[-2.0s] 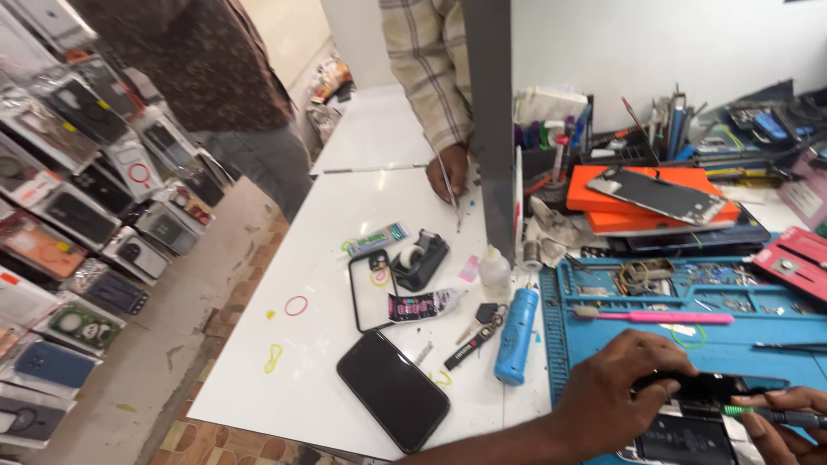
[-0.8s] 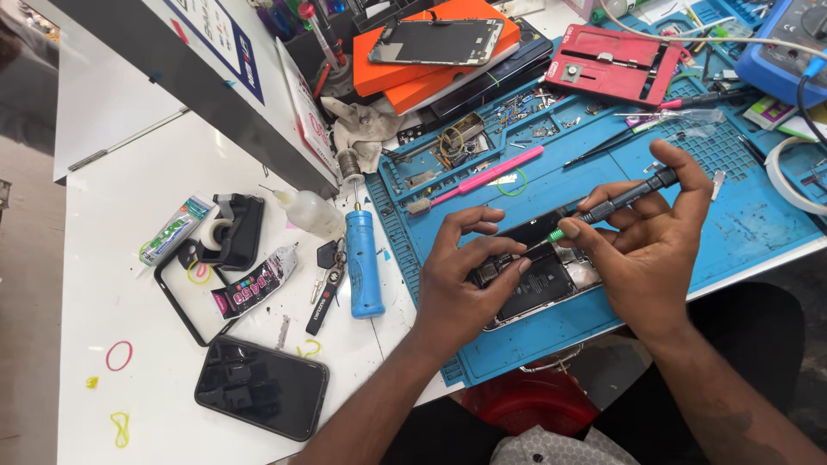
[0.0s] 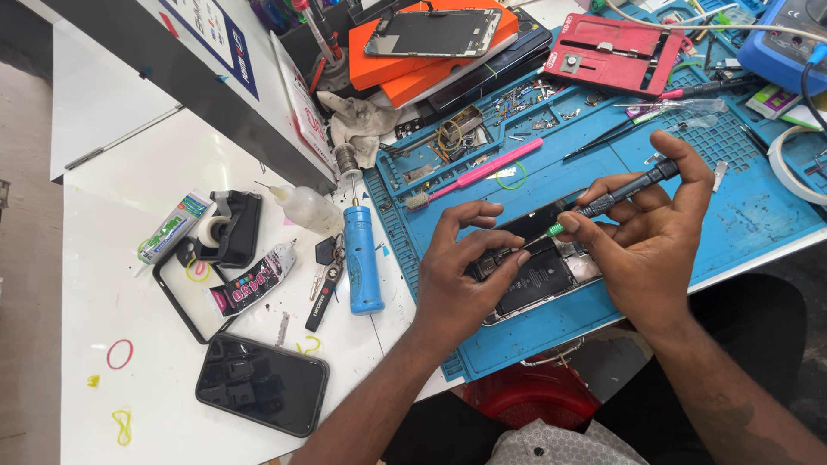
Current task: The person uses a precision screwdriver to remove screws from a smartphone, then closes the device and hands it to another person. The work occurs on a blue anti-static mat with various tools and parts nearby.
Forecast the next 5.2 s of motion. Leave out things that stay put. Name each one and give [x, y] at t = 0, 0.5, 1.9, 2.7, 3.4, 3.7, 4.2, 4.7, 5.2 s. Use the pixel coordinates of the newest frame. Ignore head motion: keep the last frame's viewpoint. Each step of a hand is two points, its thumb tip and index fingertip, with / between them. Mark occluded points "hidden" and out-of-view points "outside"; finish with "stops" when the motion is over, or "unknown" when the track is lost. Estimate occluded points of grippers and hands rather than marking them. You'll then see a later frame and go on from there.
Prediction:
black precision screwdriver with green collar: [612, 199] [610, 202] [632, 205] [626, 205] [599, 207] [584, 199] [571, 202] stops
silver-edged smartphone with liftable screen: [536, 271] [536, 272] [520, 244] [519, 239] [517, 243] [516, 247] [514, 252] stops
left hand: [525, 262]/[517, 247] [526, 265]/[517, 253] [493, 236]/[481, 216] [498, 235]/[478, 203] [498, 235]/[475, 206] stops
right hand: [569, 219]/[651, 149] [567, 223]/[649, 152] [596, 219]/[665, 169] [597, 218]/[651, 164] [584, 222]/[623, 165] [566, 218]/[591, 159] [556, 210]/[570, 162] [557, 211]/[573, 154] [560, 207]/[569, 152]

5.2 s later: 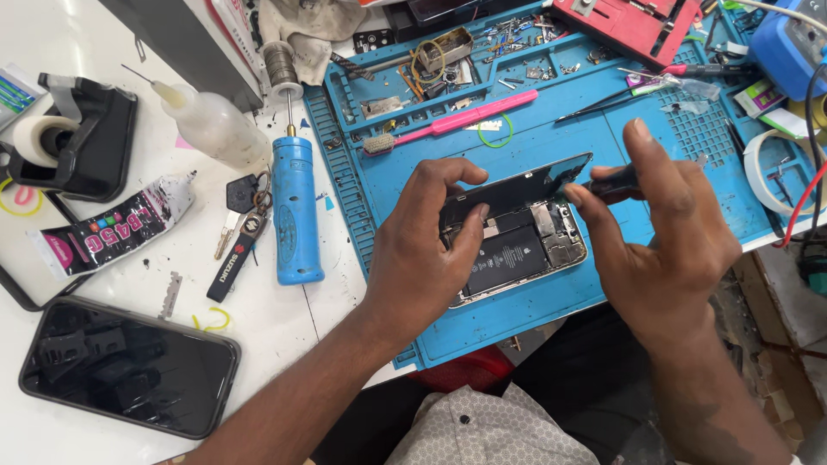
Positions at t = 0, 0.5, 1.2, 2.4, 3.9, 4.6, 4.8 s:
black precision screwdriver with green collar: [607, 185] [607, 176] [612, 179] [708, 187] [760, 193] [655, 181] [615, 180]
silver-edged smartphone with liftable screen: [509, 243] [509, 245] [515, 240] [520, 236] [515, 230] stops
left hand: [485, 214]/[470, 175] [487, 213]/[469, 173] [488, 212]/[474, 174] [487, 207]/[477, 174] [475, 218]/[460, 189] [483, 214]/[472, 174] [491, 219]/[475, 175]
right hand: [577, 191]/[639, 123] [579, 188]/[640, 121] [577, 189]/[644, 114] [658, 207]/[797, 138] [698, 205]/outside [622, 190]/[723, 120] [577, 198]/[682, 112]

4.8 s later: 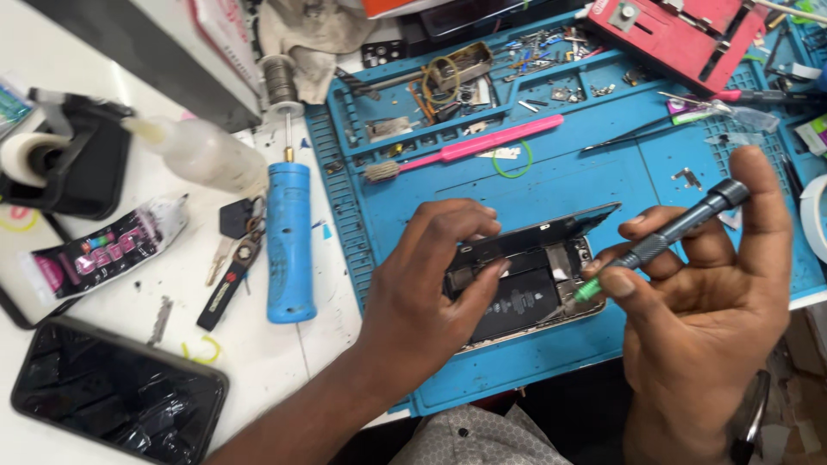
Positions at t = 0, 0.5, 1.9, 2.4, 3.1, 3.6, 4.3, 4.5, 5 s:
black precision screwdriver with green collar: [656, 243] [639, 227] [645, 221] [695, 230] [742, 255] [684, 259] [670, 249] [669, 251] [653, 258]
right hand: [607, 263]/[750, 165] [578, 239]/[747, 166] [585, 235]/[753, 167] [643, 241]/[766, 203] [686, 256]/outside [639, 265]/[800, 258] [622, 261]/[770, 250] [622, 260]/[761, 251] [609, 264]/[730, 252]

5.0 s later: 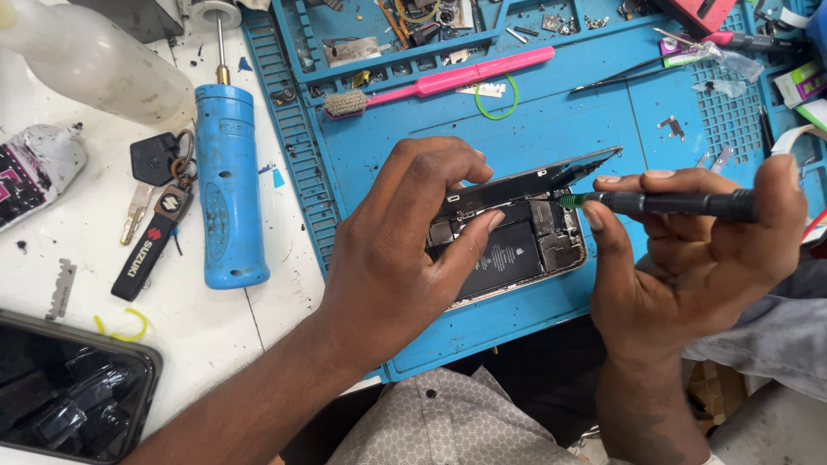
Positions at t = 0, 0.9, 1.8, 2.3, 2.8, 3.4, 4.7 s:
black precision screwdriver with green collar: [653, 204] [612, 206] [628, 190] [625, 194] [629, 185] [712, 189] [791, 256]
silver-edged smartphone with liftable screen: [505, 240] [496, 248] [494, 242] [489, 241] [489, 239] [496, 255] [554, 294]
left hand: [497, 220]/[478, 172] [490, 217]/[470, 172] [491, 216]/[468, 173] [478, 212]/[464, 171] [477, 207]/[463, 172] [479, 212]/[468, 175] [520, 255]/[519, 221]
right hand: [597, 212]/[751, 196] [574, 212]/[679, 179] [581, 207]/[703, 167] [593, 225]/[711, 173] [588, 207]/[726, 147] [672, 195]/outside [762, 258]/outside

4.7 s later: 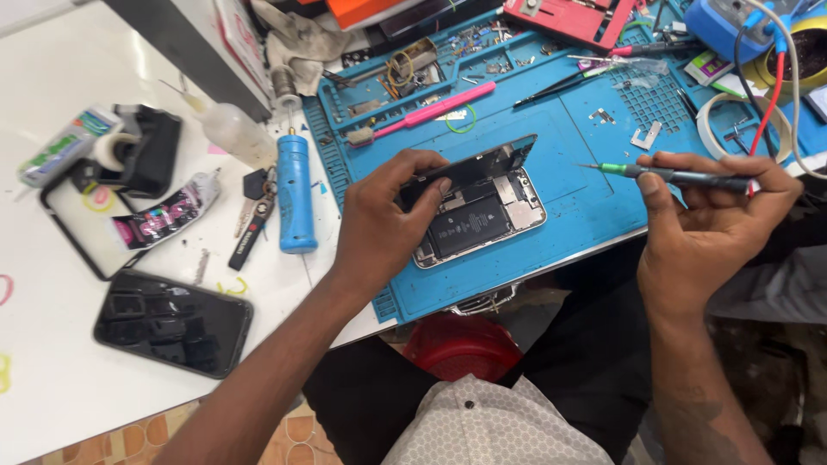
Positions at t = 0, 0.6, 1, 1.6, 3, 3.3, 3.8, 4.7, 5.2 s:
black precision screwdriver with green collar: [672, 176] [592, 184] [585, 179] [573, 166] [583, 167] [577, 186] stops
silver-edged smartphone with liftable screen: [474, 209] [473, 216] [475, 210] [474, 201] [490, 191] [503, 183] [488, 198] [472, 192] [465, 194]
left hand: [446, 186]/[440, 166] [440, 203]/[438, 179] [437, 202]/[443, 178] [432, 194]/[442, 172] [438, 190]/[450, 168] [441, 193]/[452, 167] [442, 208]/[443, 180] [428, 219]/[445, 186] [431, 227]/[444, 193]
right hand: [648, 181]/[714, 173] [586, 195]/[591, 175] [587, 208]/[575, 180] [571, 192]/[567, 168] [559, 176]/[564, 136] [619, 238]/[617, 220] [589, 334]/[594, 320] [552, 184]/[565, 158] [538, 187]/[543, 171]

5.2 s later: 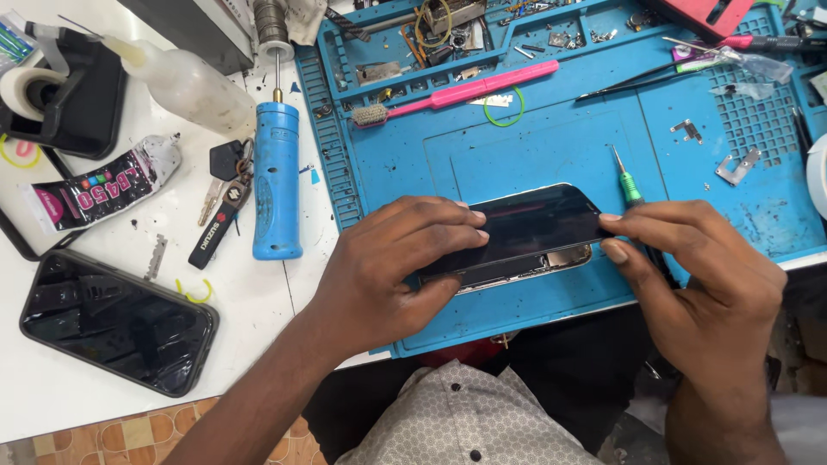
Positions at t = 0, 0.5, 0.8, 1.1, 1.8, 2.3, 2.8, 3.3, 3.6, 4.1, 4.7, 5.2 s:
silver-edged smartphone with liftable screen: [504, 238] [508, 235] [518, 228] [521, 229] [513, 230] [527, 223] [544, 234] [521, 260] [527, 277] [540, 295] [555, 325] [533, 404]
left hand: [453, 276]/[476, 242] [485, 295]/[489, 248] [494, 287]/[494, 239] [493, 291]/[490, 240] [487, 288]/[489, 258] [488, 283]/[489, 261] [504, 291]/[509, 264] [482, 313]/[494, 271] [489, 331]/[493, 235] [500, 345]/[495, 207] [539, 397]/[467, 225] outside/[443, 331]
right hand: [606, 237]/[620, 220] [599, 246]/[612, 222] [601, 241]/[617, 218] [612, 243]/[631, 222] [602, 430]/[582, 417] outside outside [711, 415]/[694, 413] [807, 448]/[790, 454] [651, 392]/[630, 363] [603, 374]/[556, 306] [591, 396]/[532, 323]

